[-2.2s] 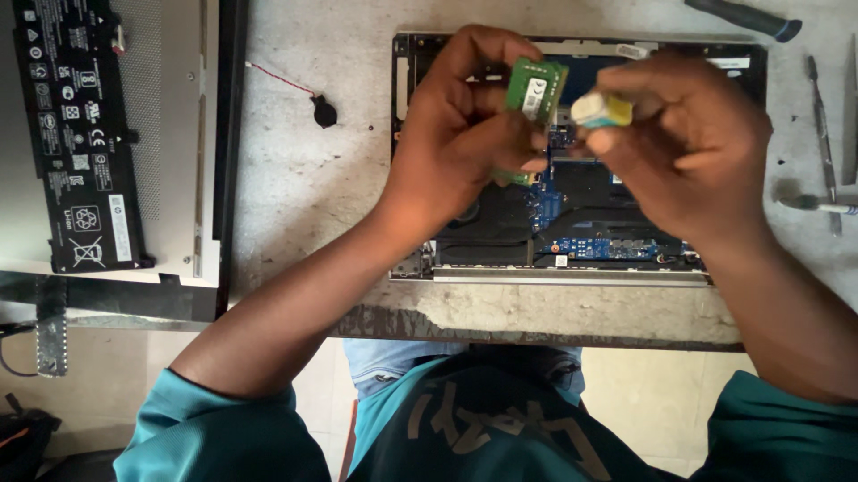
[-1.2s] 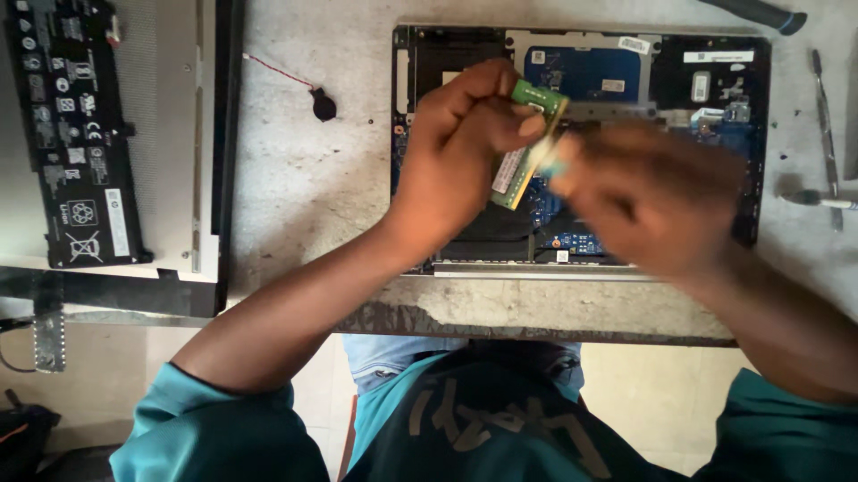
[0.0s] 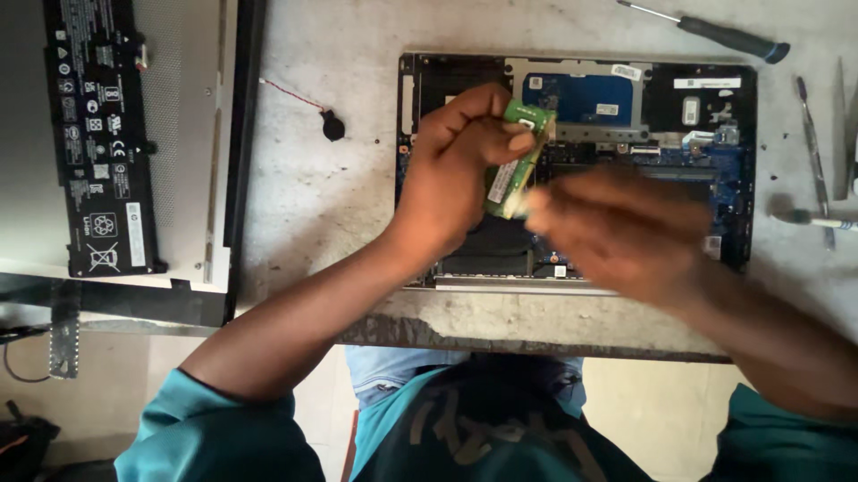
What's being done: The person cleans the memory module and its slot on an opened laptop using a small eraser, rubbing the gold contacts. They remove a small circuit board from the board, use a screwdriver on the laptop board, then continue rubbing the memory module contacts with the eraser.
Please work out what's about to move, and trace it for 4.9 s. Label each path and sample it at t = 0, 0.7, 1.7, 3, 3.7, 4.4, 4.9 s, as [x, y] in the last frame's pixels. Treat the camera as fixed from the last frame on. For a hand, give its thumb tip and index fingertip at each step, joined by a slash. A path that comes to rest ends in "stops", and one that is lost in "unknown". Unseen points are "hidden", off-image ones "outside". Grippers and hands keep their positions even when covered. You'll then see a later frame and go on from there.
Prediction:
small eraser in blue and yellow sleeve: [524, 204] [516, 212] [548, 161] [541, 171] [524, 194] [567, 138] [562, 152]
left hand: [520, 138]/[493, 150] [517, 139]/[490, 149] [522, 137]/[502, 148] [518, 134]/[506, 145] [514, 136]/[506, 140] [521, 144]/[510, 147] [531, 158]/[522, 162]
right hand: [544, 200]/[542, 191] [536, 220]/[540, 201] [565, 177]/[565, 151] [555, 185]/[562, 154] [538, 209]/[538, 174] [561, 160]/[566, 129] [586, 158]/[590, 143]

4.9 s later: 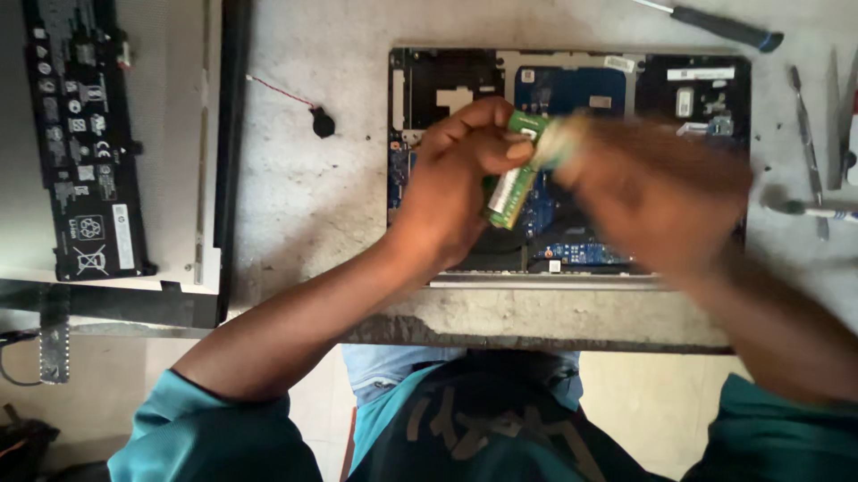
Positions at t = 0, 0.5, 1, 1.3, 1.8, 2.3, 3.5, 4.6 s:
green memory module: [516, 170] [506, 146] [515, 144] [533, 140] [524, 135] [527, 137] [528, 146] [521, 182]
small eraser in blue and yellow sleeve: [556, 146] [703, 60] [657, 89] [634, 93] [628, 100] [663, 92] [584, 131] [561, 162]
left hand: [525, 152]/[516, 156] [505, 127]/[483, 124] [516, 129]/[503, 136] [515, 147]/[517, 137] [507, 138]/[511, 147] [516, 135]/[520, 133] [511, 151]/[520, 123] [525, 150]/[524, 159]
right hand: [581, 152]/[584, 136] [720, 98]/[711, 55] [681, 115]/[648, 78] [649, 109]/[645, 71] [644, 111]/[628, 76] [646, 114]/[632, 76] [575, 156]/[584, 112] [563, 190]/[572, 155]

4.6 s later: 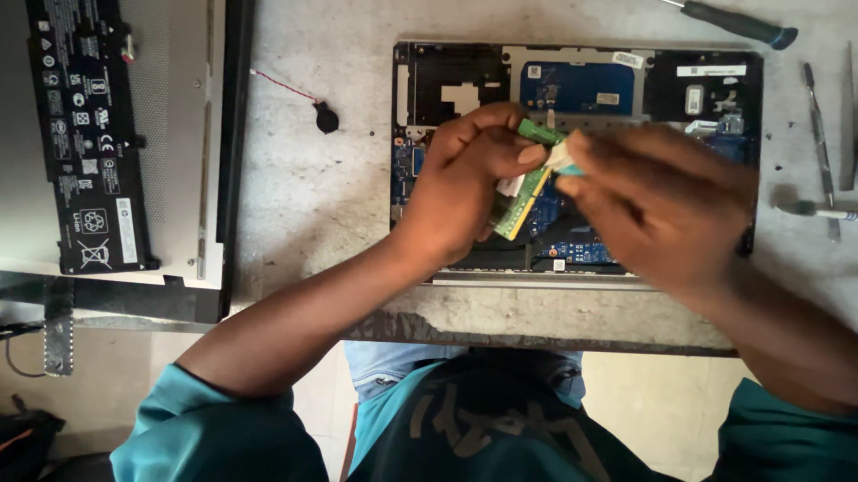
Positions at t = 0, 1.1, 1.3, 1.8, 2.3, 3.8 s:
green memory module: [526, 179] [515, 175] [512, 167] [521, 171] [522, 173] [513, 159]
small eraser in blue and yellow sleeve: [566, 159] [540, 172] [505, 213] [539, 178] [540, 187] [639, 107]
left hand: [530, 147]/[528, 157] [518, 136]/[521, 144] [512, 130]/[510, 135] [522, 134]/[522, 151] [525, 137]/[533, 142] [512, 123]/[509, 122]
right hand: [568, 188]/[577, 153] [542, 189]/[540, 160] [520, 232]/[517, 210] [544, 196]/[541, 170] [548, 207]/[549, 178] [615, 133]/[627, 85]

